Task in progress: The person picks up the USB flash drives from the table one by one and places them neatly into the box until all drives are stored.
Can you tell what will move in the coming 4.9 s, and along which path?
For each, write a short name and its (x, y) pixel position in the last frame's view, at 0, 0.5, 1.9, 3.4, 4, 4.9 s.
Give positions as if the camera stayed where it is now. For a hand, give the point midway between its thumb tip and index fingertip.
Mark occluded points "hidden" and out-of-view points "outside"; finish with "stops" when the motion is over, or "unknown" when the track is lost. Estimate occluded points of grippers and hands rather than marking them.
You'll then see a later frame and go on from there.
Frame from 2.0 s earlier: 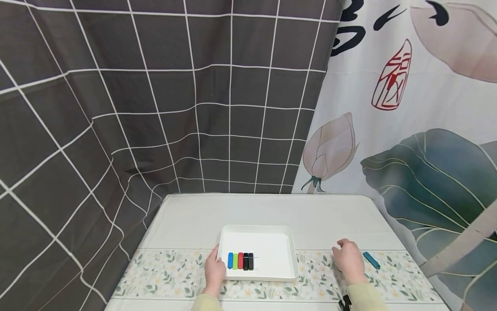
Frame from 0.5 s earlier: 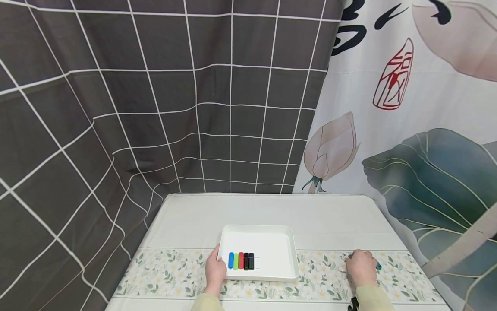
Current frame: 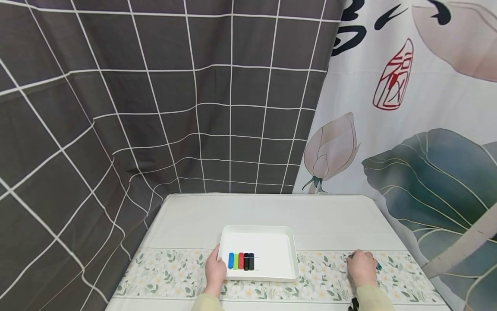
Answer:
gray USB flash drive: (350, 257) (350, 257) (347, 254) (342, 251) (338, 248) (332, 246)
right hand: (357, 260) (358, 261) (354, 260) (347, 255) (343, 253) (335, 249)

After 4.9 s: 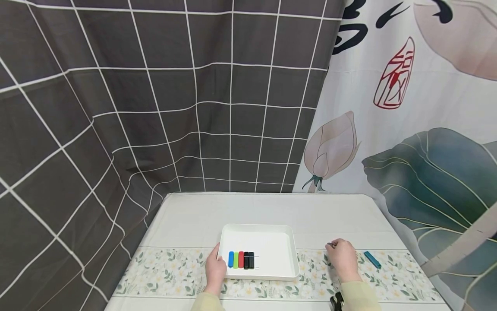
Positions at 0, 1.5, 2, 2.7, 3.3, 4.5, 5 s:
gray USB flash drive: (332, 244) (316, 241) (312, 238) (301, 239) (293, 241) (279, 245) (275, 249)
right hand: (335, 248) (319, 244) (314, 242) (303, 242) (295, 244) (281, 248) (277, 251)

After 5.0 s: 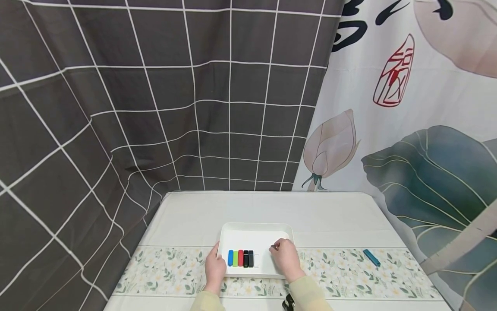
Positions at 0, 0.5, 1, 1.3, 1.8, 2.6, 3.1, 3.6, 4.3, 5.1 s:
gray USB flash drive: (274, 247) (271, 250) (267, 252) (266, 252) (265, 253) (263, 257) stops
right hand: (276, 250) (273, 253) (269, 256) (268, 255) (267, 255) (266, 254) (265, 254) (269, 253) (272, 251) (281, 246)

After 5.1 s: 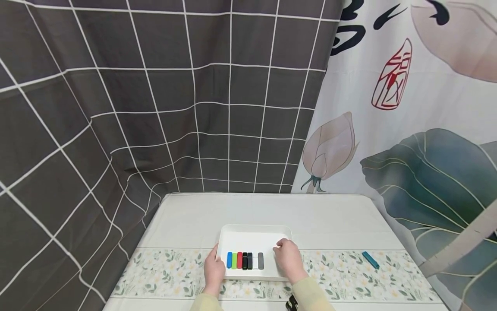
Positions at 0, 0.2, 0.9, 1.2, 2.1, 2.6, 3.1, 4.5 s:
right hand: (280, 249) (283, 247) (291, 244) (296, 243) (311, 244) (321, 244) (329, 246) (364, 251)

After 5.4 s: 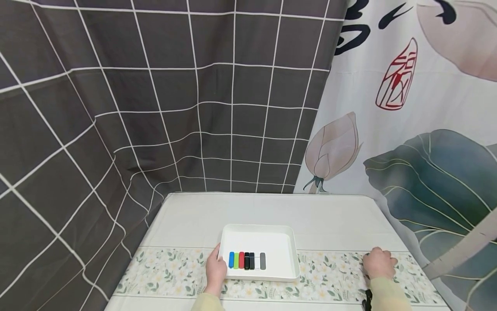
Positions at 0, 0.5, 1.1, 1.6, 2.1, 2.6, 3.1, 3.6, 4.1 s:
teal USB flash drive: hidden hidden hidden hidden (367, 254) (366, 254) (362, 252) (356, 250) (352, 249)
right hand: (378, 260) (377, 261) (375, 260) (376, 260) (376, 260) (374, 260) (370, 258) (362, 255) (358, 254)

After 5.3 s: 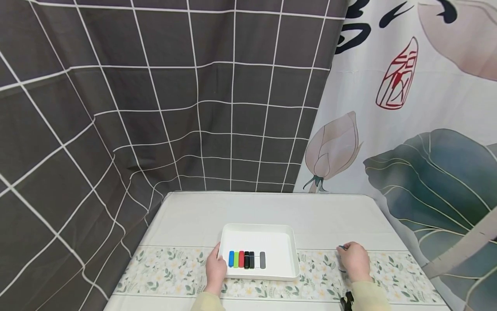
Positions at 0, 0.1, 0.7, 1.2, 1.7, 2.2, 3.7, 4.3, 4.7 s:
teal USB flash drive: (342, 247) (342, 247) (334, 245) (326, 243) (315, 242) (304, 241) (280, 244) (274, 248) (273, 252)
right hand: (347, 251) (346, 251) (339, 249) (330, 248) (318, 246) (307, 245) (282, 247) (277, 251) (276, 256)

